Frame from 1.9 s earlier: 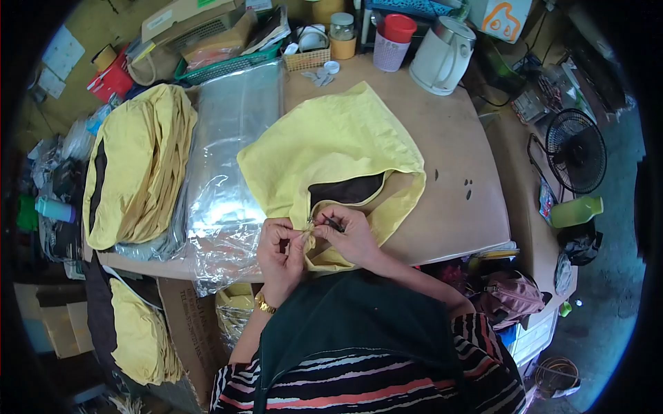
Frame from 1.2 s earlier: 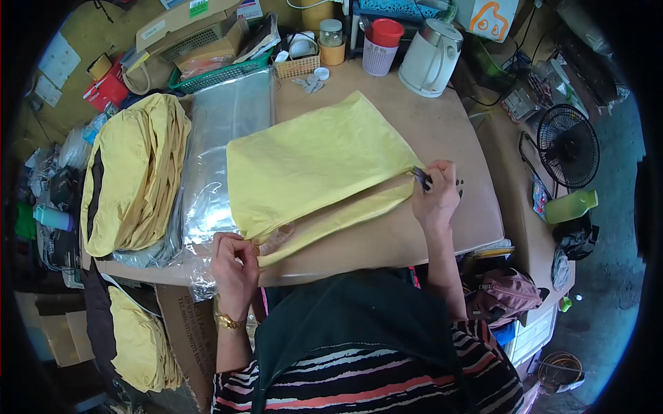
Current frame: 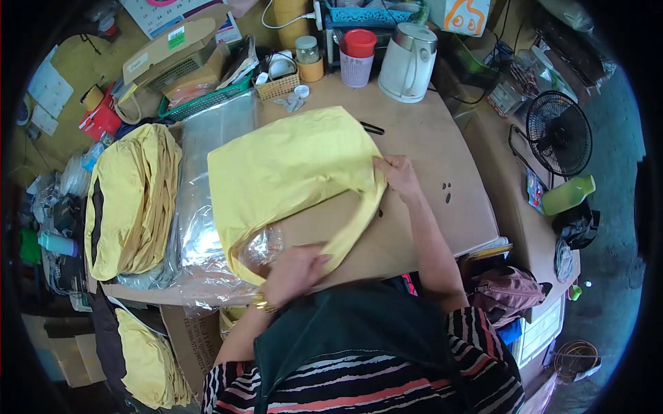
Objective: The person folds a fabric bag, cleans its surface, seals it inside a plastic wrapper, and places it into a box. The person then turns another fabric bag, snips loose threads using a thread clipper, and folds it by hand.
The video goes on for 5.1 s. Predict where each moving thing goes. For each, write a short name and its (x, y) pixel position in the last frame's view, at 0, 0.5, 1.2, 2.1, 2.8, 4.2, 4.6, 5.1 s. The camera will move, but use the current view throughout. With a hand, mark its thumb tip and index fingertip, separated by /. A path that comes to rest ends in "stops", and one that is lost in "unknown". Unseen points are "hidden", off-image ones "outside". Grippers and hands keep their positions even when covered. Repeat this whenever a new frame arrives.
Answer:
yellow fabric shoulder bag: (295, 171) (290, 169) (289, 169) (284, 179) (289, 172) (294, 165) (304, 158) (301, 157)
left hand: (328, 261)/(320, 250) (329, 200)/(318, 204) (328, 214)/(320, 208) (304, 225)/(296, 219) (319, 205)/(313, 209) (342, 197)/(330, 204) (324, 243)/(306, 246) (328, 221)/(312, 222)
right hand: (376, 158)/(379, 175) (376, 161)/(367, 182) (345, 209)/(343, 208) (336, 181)/(341, 185) (358, 210)/(353, 225) (350, 208)/(335, 209) (366, 172)/(356, 175) (328, 219)/(323, 214)

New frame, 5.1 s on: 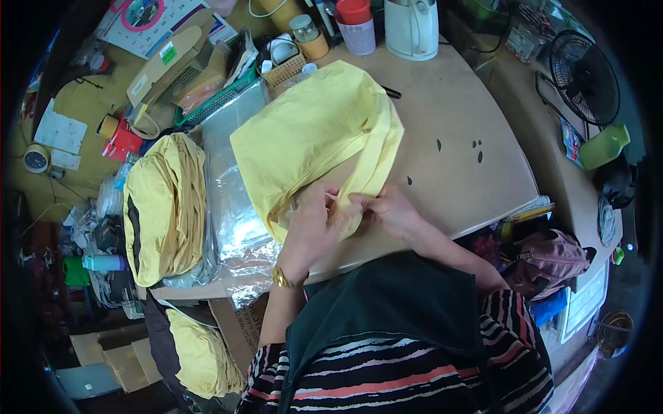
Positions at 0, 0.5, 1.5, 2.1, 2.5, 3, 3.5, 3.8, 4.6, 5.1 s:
yellow fabric shoulder bag: (313, 137) (314, 147) (319, 149) (318, 150) (320, 149) (316, 142) (299, 152) (290, 145) (292, 132) (280, 142)
left hand: (347, 198)/(333, 201) (332, 197)/(321, 197) (358, 217)/(359, 203) (366, 223)/(362, 211) (361, 209)/(351, 204) (341, 204)/(336, 207) (348, 281)/(345, 286) (259, 205)/(277, 187) (279, 192)/(291, 174) (256, 193)/(267, 184)
right hand: (350, 195)/(346, 190) (364, 169)/(362, 169) (369, 190)/(362, 195) (382, 178)/(371, 186) (377, 179)/(368, 185) (359, 234)/(368, 217) (331, 220)/(332, 213) (330, 195)/(336, 190) (295, 168)/(296, 165) (315, 187)/(321, 174)

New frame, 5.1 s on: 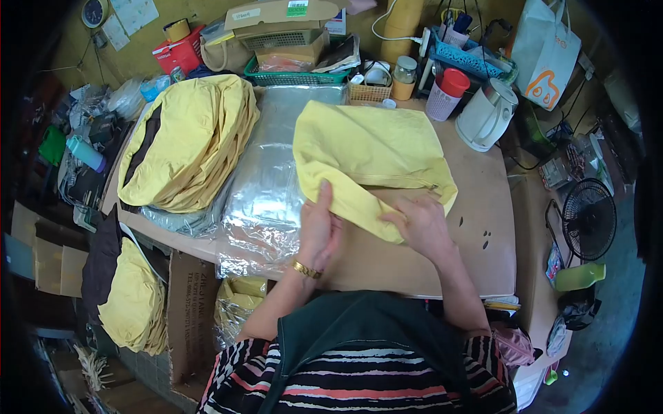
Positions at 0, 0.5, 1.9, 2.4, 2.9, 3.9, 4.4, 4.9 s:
yellow fabric shoulder bag: (373, 153) (375, 157) (365, 160) (361, 171) (375, 181) (407, 141) (385, 199) (379, 196)
left hand: (327, 182)/(337, 179) (347, 199)/(355, 194) (359, 229)/(360, 218) (262, 193)/(274, 180) (284, 217)/(302, 211) (316, 86)/(322, 92) (314, 233)/(313, 224) (318, 208)/(321, 198)
right hand: (387, 206)/(397, 198) (382, 200)/(389, 204) (379, 206)/(383, 210) (423, 235)/(419, 225) (424, 232)/(431, 228) (513, 135)/(511, 138) (454, 246)/(457, 241) (447, 231)/(454, 223)

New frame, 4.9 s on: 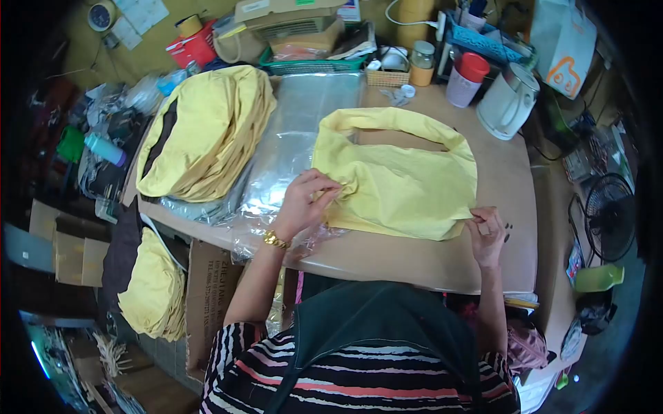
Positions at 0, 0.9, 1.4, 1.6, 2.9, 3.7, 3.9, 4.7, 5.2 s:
yellow fabric shoulder bag: (397, 184) (403, 195) (399, 203) (400, 202) (412, 202) (393, 197) (398, 196) (401, 202) (405, 211)
left hand: (333, 196)/(336, 186) (340, 195)/(333, 197) (325, 180)/(318, 183) (427, 202)/(426, 165) (372, 189)/(364, 188) (350, 233)/(350, 240) (347, 244)/(350, 251) (359, 220)/(368, 222) (332, 196)/(321, 197)
right hand: (467, 222)/(474, 214) (488, 192)/(489, 191) (478, 190)/(476, 202) (465, 186)/(467, 196) (395, 190)/(406, 179) (365, 167)/(368, 169) (369, 163)/(374, 167) (374, 174)/(381, 176) (351, 202)/(354, 193)

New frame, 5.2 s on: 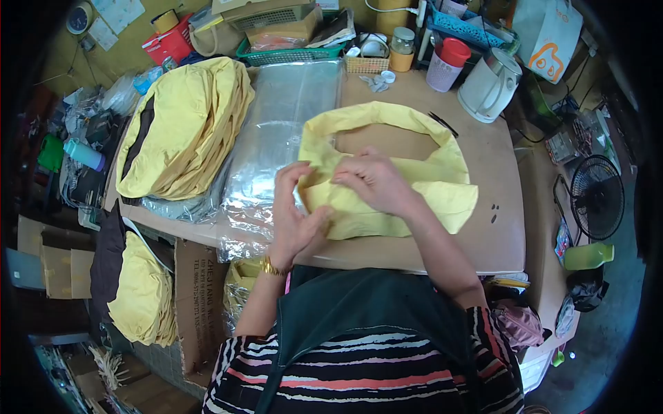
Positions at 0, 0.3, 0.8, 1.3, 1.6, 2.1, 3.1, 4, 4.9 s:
yellow fabric shoulder bag: (392, 195) (375, 192) (373, 191) (380, 185) (375, 182) (374, 170) (401, 197) (407, 181) (392, 211)
left hand: (317, 183)/(306, 184) (302, 171)/(304, 175) (323, 176)/(311, 173) (332, 204)/(332, 204) (322, 207)/(326, 203) (313, 190)/(296, 169) (355, 221)/(353, 211) (407, 215)/(403, 172) (379, 239)/(370, 201)
right hand: (337, 188)/(339, 178) (443, 206)/(450, 194) (454, 214)/(462, 210) (462, 219)/(462, 219) (449, 225)/(450, 219) (448, 195)/(465, 179) (473, 235)/(476, 229) (439, 207)/(452, 185) (429, 232)/(444, 204)

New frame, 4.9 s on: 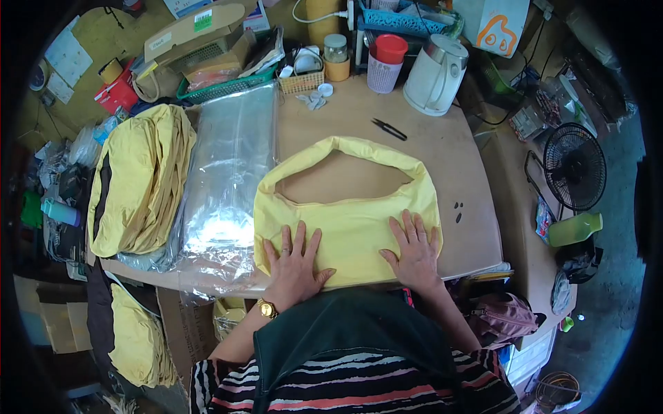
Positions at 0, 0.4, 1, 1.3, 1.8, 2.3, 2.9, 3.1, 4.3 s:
small grey cleaning cloth: (312, 100) (312, 100) (308, 102) (321, 141) (322, 190) (319, 203) (376, 200) (377, 194) (321, 198)
left hand: (332, 265)/(316, 228) (344, 240)/(325, 202) (356, 257)/(355, 221) (351, 251)/(345, 212) (351, 259)/(348, 223) (324, 231)/(305, 204) (174, 224)/(174, 226) (241, 223)/(226, 205) (348, 248)/(337, 212)
right hand: (384, 249)/(395, 217) (376, 238)/(387, 203) (314, 103)/(315, 95) (331, 140)/(328, 134) (336, 209)/(329, 204) (329, 206)/(326, 202) (384, 199)/(380, 194) (380, 183)/(378, 181) (333, 204)/(328, 200)

